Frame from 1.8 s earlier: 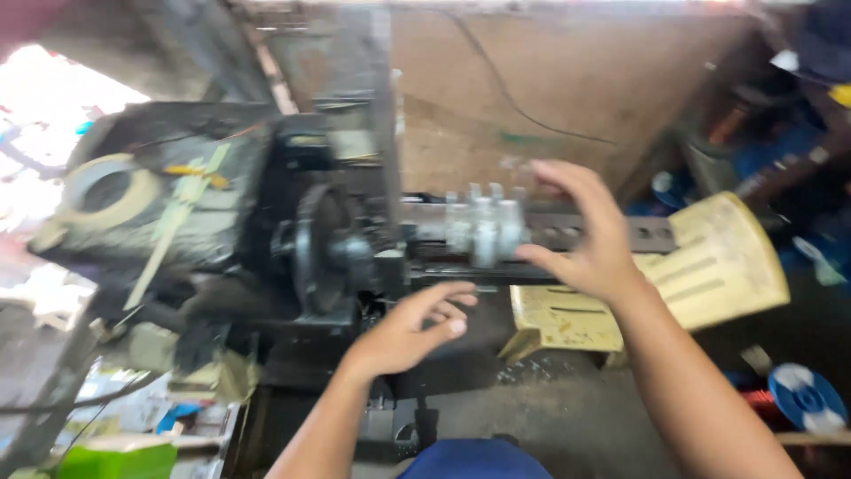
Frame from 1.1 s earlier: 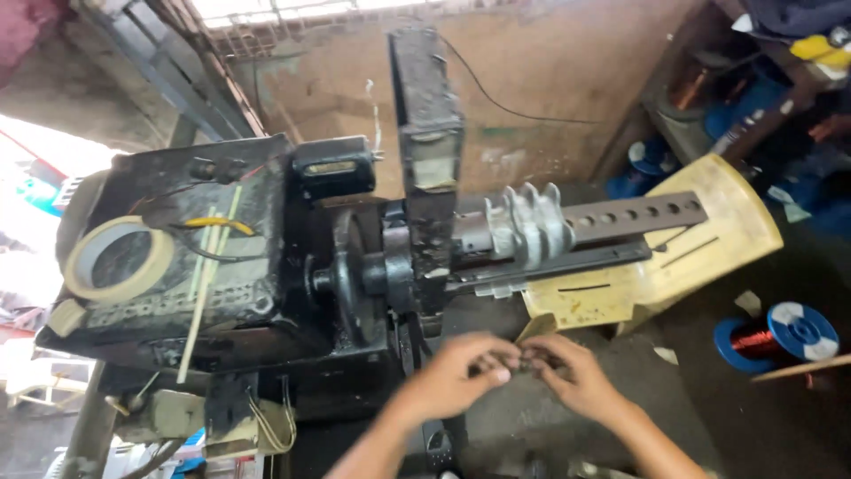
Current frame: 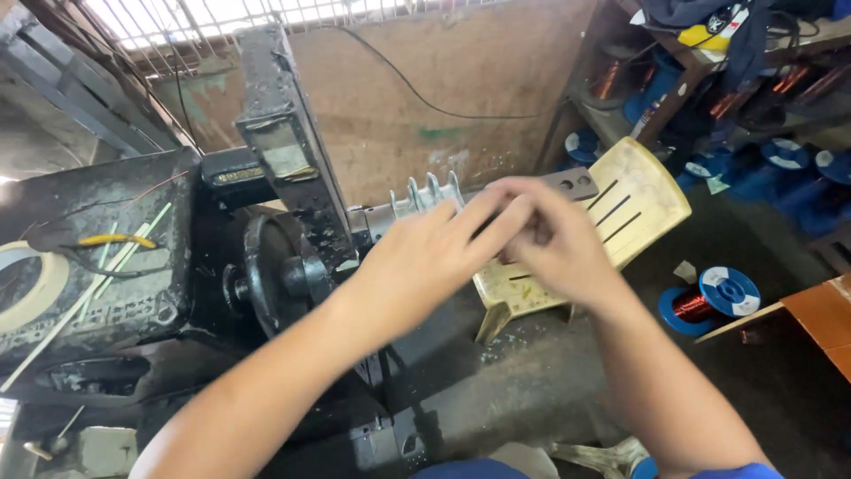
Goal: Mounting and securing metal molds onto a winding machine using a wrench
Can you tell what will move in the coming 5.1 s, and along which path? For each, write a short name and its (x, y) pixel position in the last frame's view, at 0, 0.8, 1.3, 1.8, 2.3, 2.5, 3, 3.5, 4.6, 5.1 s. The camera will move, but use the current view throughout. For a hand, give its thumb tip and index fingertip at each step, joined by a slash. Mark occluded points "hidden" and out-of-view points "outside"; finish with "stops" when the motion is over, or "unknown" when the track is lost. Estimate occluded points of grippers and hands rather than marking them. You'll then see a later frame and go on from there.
left hand: (438, 238)/(520, 203) (481, 203)/(469, 195) (474, 201)/(474, 194) (473, 200)/(474, 194) (472, 201)/(475, 195) (474, 199)/(475, 193) stops
right hand: (510, 236)/(489, 192) (477, 204)/(485, 191) (489, 183)/(485, 189) (487, 211)/(481, 152) (489, 220)/(490, 139) (491, 216)/(490, 134) (491, 209)/(486, 138) (495, 190)/(482, 144) (497, 193)/(482, 152) (495, 210)/(481, 159)

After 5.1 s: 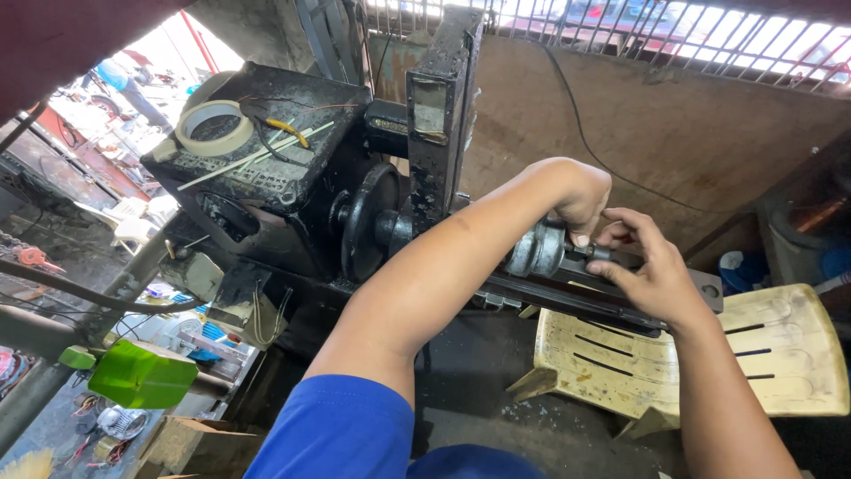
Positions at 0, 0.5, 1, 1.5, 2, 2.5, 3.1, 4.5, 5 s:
right hand: (593, 269)/(606, 213) (581, 272)/(600, 212) (582, 274)/(618, 198) (591, 252)/(594, 234) (601, 244)/(593, 243) (591, 255)/(591, 249) (588, 249)/(585, 235) (583, 260)/(590, 246) (583, 262)/(594, 244)

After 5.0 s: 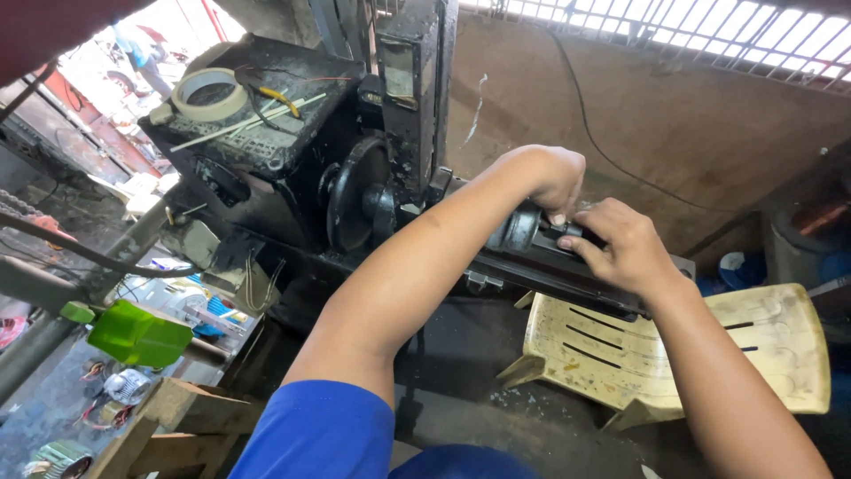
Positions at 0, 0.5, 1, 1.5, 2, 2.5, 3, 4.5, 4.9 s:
silver combination wrench: hidden hidden hidden hidden hidden hidden hidden (628, 445) (609, 361)
left hand: (559, 224)/(565, 218) (570, 255)/(583, 221) (567, 225)/(567, 205) outside outside outside outside (543, 266)/(563, 231) (555, 230)/(558, 210)
right hand: (560, 239)/(572, 221) (621, 298)/(651, 265) outside outside outside unknown

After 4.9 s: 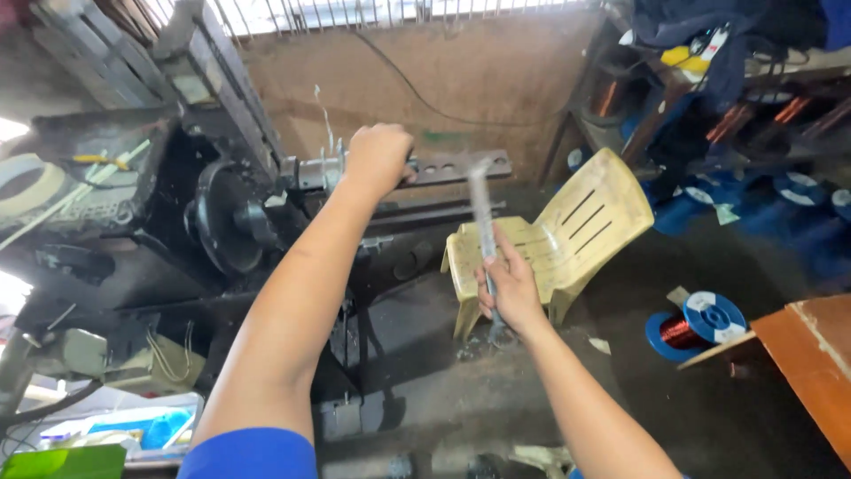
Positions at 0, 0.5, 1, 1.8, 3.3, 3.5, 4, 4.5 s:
silver combination wrench: (488, 249) (474, 244) (472, 246) (478, 246) (452, 248) (456, 243) (474, 312) (453, 345)
left hand: (408, 174)/(402, 157) (415, 168)/(407, 156) (404, 178)/(406, 151) (409, 176)/(410, 159) (407, 176)/(404, 160) (410, 176)/(404, 158) (202, 78)/(172, 31) unknown
right hand: (489, 260)/(496, 227) (470, 253)/(485, 219) (464, 252)/(483, 216) (462, 258)/(481, 229) (453, 273)/(465, 236) (448, 269)/(458, 233) (453, 330)/(475, 292) (441, 362)/(456, 323)

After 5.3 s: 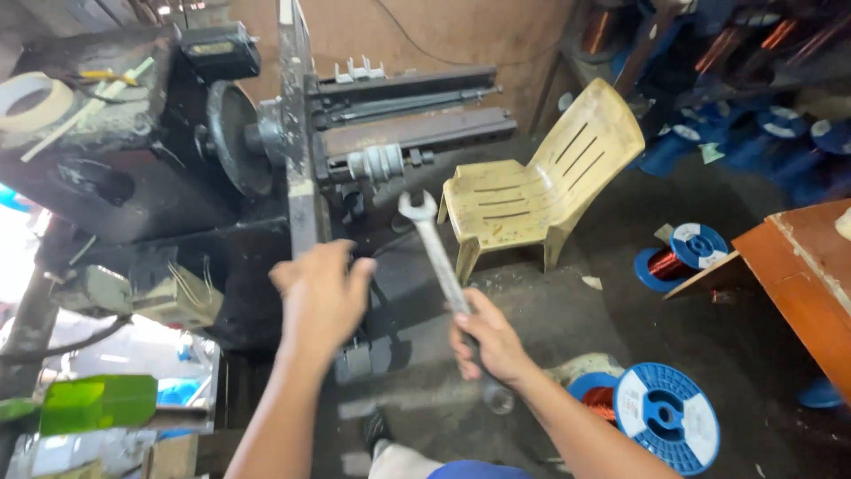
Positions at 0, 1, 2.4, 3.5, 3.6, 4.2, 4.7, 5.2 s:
silver combination wrench: (453, 295) (290, 294) (304, 257) (295, 260) (291, 252) (272, 255) (279, 260) (285, 281)
winding machine's rotating frame with metal molds: (300, 133) (326, 133) (322, 140) (344, 142) stops
left hand: (366, 267)/(352, 251) (288, 278)/(289, 254) (322, 260)/(308, 214) (315, 310)/(308, 275) (313, 306)/(302, 275) (294, 303)/(282, 280) (304, 303)/(290, 286) (308, 299)/(297, 298)
right hand: (455, 317)/(451, 311) (300, 262)/(323, 245) (258, 247)/(260, 265) (287, 246)/(323, 251) (282, 250)/(320, 254) (288, 254)/(313, 256) (300, 250)/(327, 246) (222, 230)/(239, 230)

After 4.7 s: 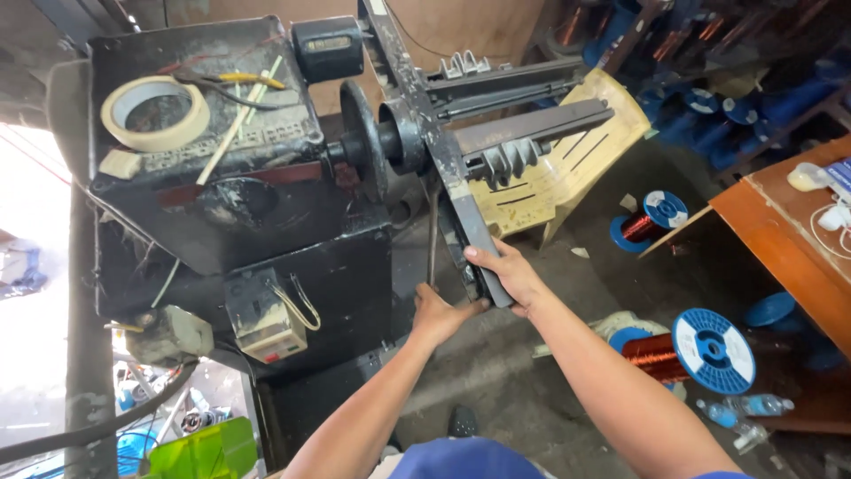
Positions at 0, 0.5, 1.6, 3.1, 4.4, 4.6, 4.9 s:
silver combination wrench: (432, 263) (435, 284) (430, 260) (410, 303) (422, 249) (417, 247) (398, 240)
winding machine's rotating frame with metal molds: (428, 136) (422, 133) (432, 117) (421, 123) stops
left hand: (491, 301)/(434, 289) (487, 297)/(435, 300) (478, 302)/(438, 303) (400, 346)/(399, 347) (420, 263)/(420, 251) (409, 265)/(407, 256) (387, 262)/(383, 253)
right hand: (464, 250)/(471, 243) (382, 239)/(399, 237) (449, 215)/(475, 182) (452, 270)/(456, 253) (473, 246)/(475, 247) (475, 247)/(478, 244) (469, 244)/(472, 243)

